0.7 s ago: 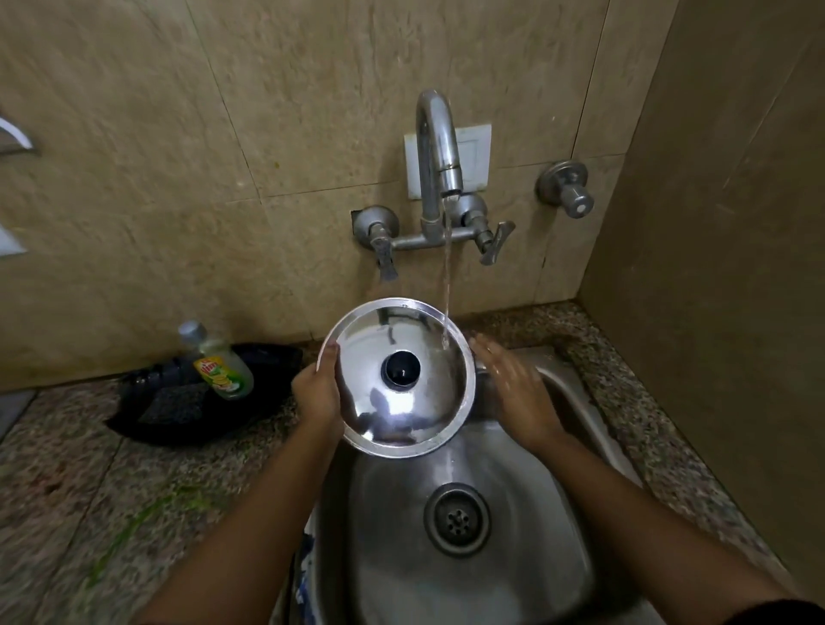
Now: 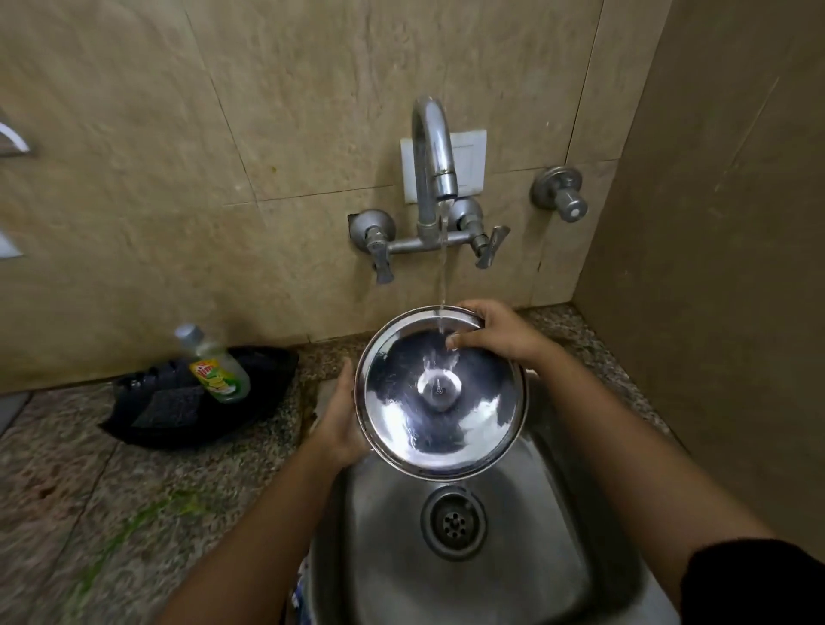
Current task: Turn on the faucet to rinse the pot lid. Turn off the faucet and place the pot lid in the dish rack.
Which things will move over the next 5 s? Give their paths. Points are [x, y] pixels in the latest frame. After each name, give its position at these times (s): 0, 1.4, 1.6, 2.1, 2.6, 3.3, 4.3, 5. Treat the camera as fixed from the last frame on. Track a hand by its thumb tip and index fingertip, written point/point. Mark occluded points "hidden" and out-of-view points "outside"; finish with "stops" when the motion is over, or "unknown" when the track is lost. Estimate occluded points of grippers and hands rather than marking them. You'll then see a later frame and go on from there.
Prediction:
steel pot lid with black knob: [441, 390] [412, 363] [417, 370] [450, 390] [457, 365] [411, 381] [260, 344] outside
left hand: [357, 358]/[405, 366] [366, 353]/[373, 346] [369, 358]/[380, 362] [376, 360]/[404, 365] [402, 323]/[413, 332] [337, 347]/[352, 354] [164, 416]/[181, 398] outside
right hand: [448, 345]/[446, 329] [478, 372]/[472, 323] [466, 388]/[446, 361] [477, 359]/[473, 339] [488, 277]/[502, 257] [470, 376]/[478, 351] [337, 339]/[332, 329] outside

